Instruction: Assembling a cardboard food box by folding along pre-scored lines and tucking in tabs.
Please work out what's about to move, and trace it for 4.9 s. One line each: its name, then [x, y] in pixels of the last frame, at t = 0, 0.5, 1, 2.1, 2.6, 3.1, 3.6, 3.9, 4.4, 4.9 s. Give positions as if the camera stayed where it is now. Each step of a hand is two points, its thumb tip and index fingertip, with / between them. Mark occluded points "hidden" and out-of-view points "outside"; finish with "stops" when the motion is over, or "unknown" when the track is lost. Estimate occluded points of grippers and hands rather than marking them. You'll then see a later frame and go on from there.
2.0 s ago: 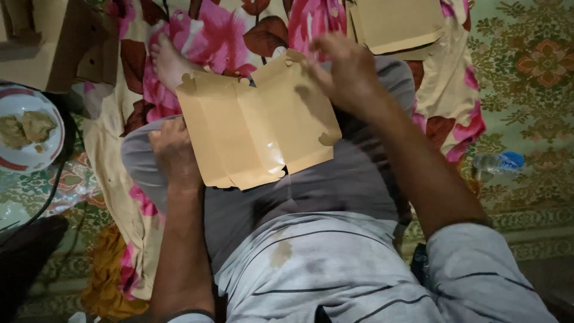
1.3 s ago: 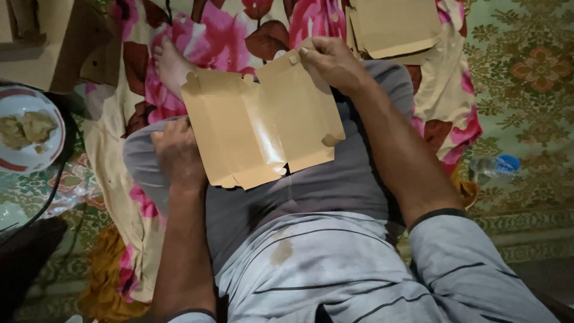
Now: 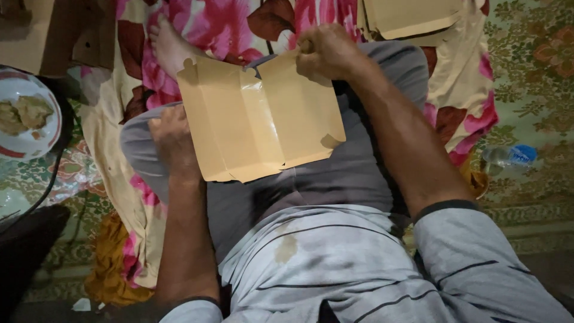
tan cardboard food box: [261, 117] [260, 116] [259, 115] [257, 111] [257, 111] [266, 110] [267, 110] [265, 111] [256, 103] [258, 100]
left hand: [202, 114]/[198, 111] [197, 112]/[194, 106] [202, 110]/[195, 108] [191, 107]/[189, 106] [199, 107]/[194, 106] [179, 107]/[182, 99] [196, 116]/[191, 104] [193, 118]/[190, 107] [191, 119]/[174, 98] [212, 126]/[207, 117]
right hand: [304, 61]/[307, 56] [295, 52]/[307, 55] [306, 61]/[304, 56] [297, 56]/[298, 55] [298, 39]/[302, 42] [318, 41]/[317, 39] [329, 54]/[326, 50] [332, 62]/[330, 40] [259, 177]/[250, 157] [272, 155]/[268, 152]

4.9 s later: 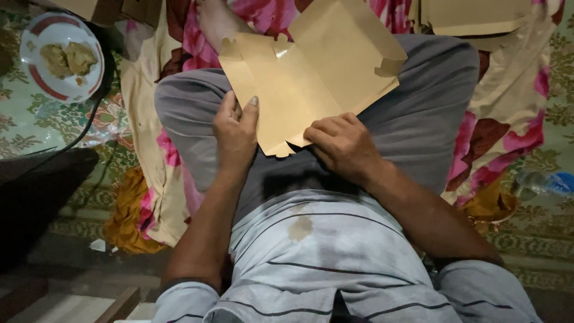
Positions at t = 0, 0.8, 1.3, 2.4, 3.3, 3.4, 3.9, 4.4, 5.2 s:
tan cardboard food box: [307, 81] [302, 89] [302, 102] [322, 84] [324, 67] [320, 77] [321, 103] [311, 107] [310, 108]
left hand: [255, 100]/[251, 90] [249, 86]/[265, 81] [268, 116]/[277, 116] [310, 144]/[297, 123] [294, 143]/[295, 124] [285, 130]/[281, 119] [325, 130]/[321, 119] [302, 115]/[304, 138] [327, 122]/[329, 135]
right hand: [308, 140]/[305, 136] [312, 145]/[317, 132] [337, 156]/[327, 144] [335, 142]/[333, 141] [350, 154]/[331, 141] [363, 142]/[356, 131] [376, 144]/[380, 144] [360, 125]/[352, 111] [369, 130]/[361, 130]

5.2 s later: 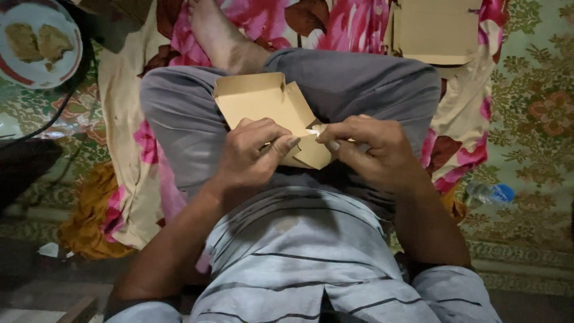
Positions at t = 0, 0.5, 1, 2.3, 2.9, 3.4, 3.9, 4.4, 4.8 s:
tan cardboard food box: [278, 118] [272, 115] [276, 114] [283, 117] [282, 116] [287, 106] [285, 108] stops
left hand: [294, 133]/[295, 145] [291, 132]/[294, 144] [293, 132]/[297, 141] [299, 157]/[303, 160] [302, 155]/[305, 152] [295, 127]/[299, 127] [294, 126]/[301, 135] [297, 126]/[302, 141] [298, 124]/[303, 142]
right hand: [332, 143]/[325, 142] [300, 162]/[305, 136] [303, 152]/[307, 138] [322, 164]/[322, 162] [317, 159]/[319, 158] [328, 156]/[351, 123] [318, 135]/[317, 138] [317, 134]/[322, 140] [319, 131]/[314, 135]

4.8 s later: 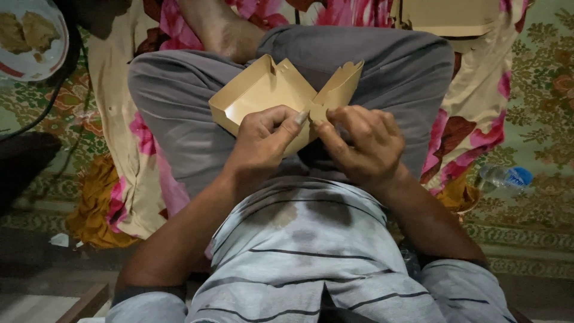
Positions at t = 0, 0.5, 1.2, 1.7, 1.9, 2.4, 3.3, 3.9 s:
left hand: [302, 114]/[307, 133] [304, 116]/[305, 127] [302, 113]/[308, 122] [302, 116]/[306, 120] [304, 120]/[304, 117] [302, 117]/[299, 94] [310, 149]/[317, 144] [318, 161]/[313, 165]
right hand: [324, 121]/[318, 126] [335, 110]/[329, 113] [338, 97]/[326, 110] [325, 110]/[324, 120] [326, 119]/[326, 122] [324, 122]/[325, 122] [332, 141]/[334, 138] [325, 154]/[331, 140]

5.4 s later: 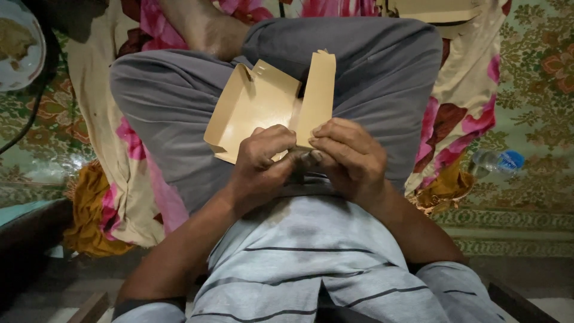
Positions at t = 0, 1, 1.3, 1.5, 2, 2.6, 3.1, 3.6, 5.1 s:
tan cardboard food box: [276, 108] [281, 77] [301, 90] [301, 108] [297, 128] [295, 131] [303, 146] [320, 137] [336, 142]
left hand: [306, 148]/[294, 162] [254, 92]/[265, 93] [272, 127]/[277, 127] [272, 149]/[274, 147] [271, 163]/[274, 160] [266, 175]/[264, 169] [241, 185]/[245, 172] [173, 97]/[204, 79] [298, 153]/[303, 153]
right hand: [312, 147]/[311, 141] [336, 109]/[326, 101] [366, 94]/[347, 84] [375, 94]/[349, 81] [341, 113]/[333, 91] [355, 107]/[338, 87] [370, 126]/[357, 112] [363, 141]/[354, 131] [336, 148]/[320, 143]

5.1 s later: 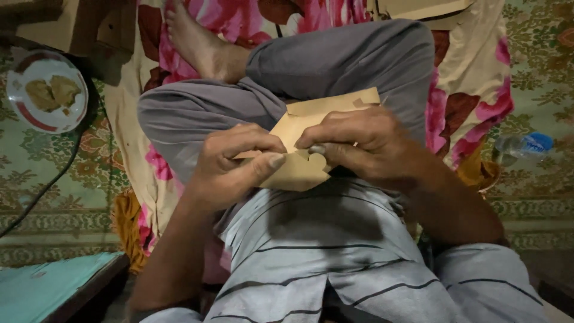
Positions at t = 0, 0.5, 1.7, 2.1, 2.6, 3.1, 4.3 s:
tan cardboard food box: [314, 139] [312, 152] [251, 64] [283, 80] [299, 86] [300, 82] [227, 80]
left hand: [280, 154]/[286, 154] [285, 171]/[287, 171] [242, 121]/[245, 118] [272, 133]/[276, 134] [276, 148]/[282, 155] [286, 137]/[285, 158] [273, 121]/[283, 122]
right hand: [315, 145]/[300, 142] [301, 154]/[267, 126] [312, 125]/[306, 100] [306, 140]/[297, 127] [308, 148]/[301, 149] [301, 160]/[295, 163] [294, 133]/[285, 127]

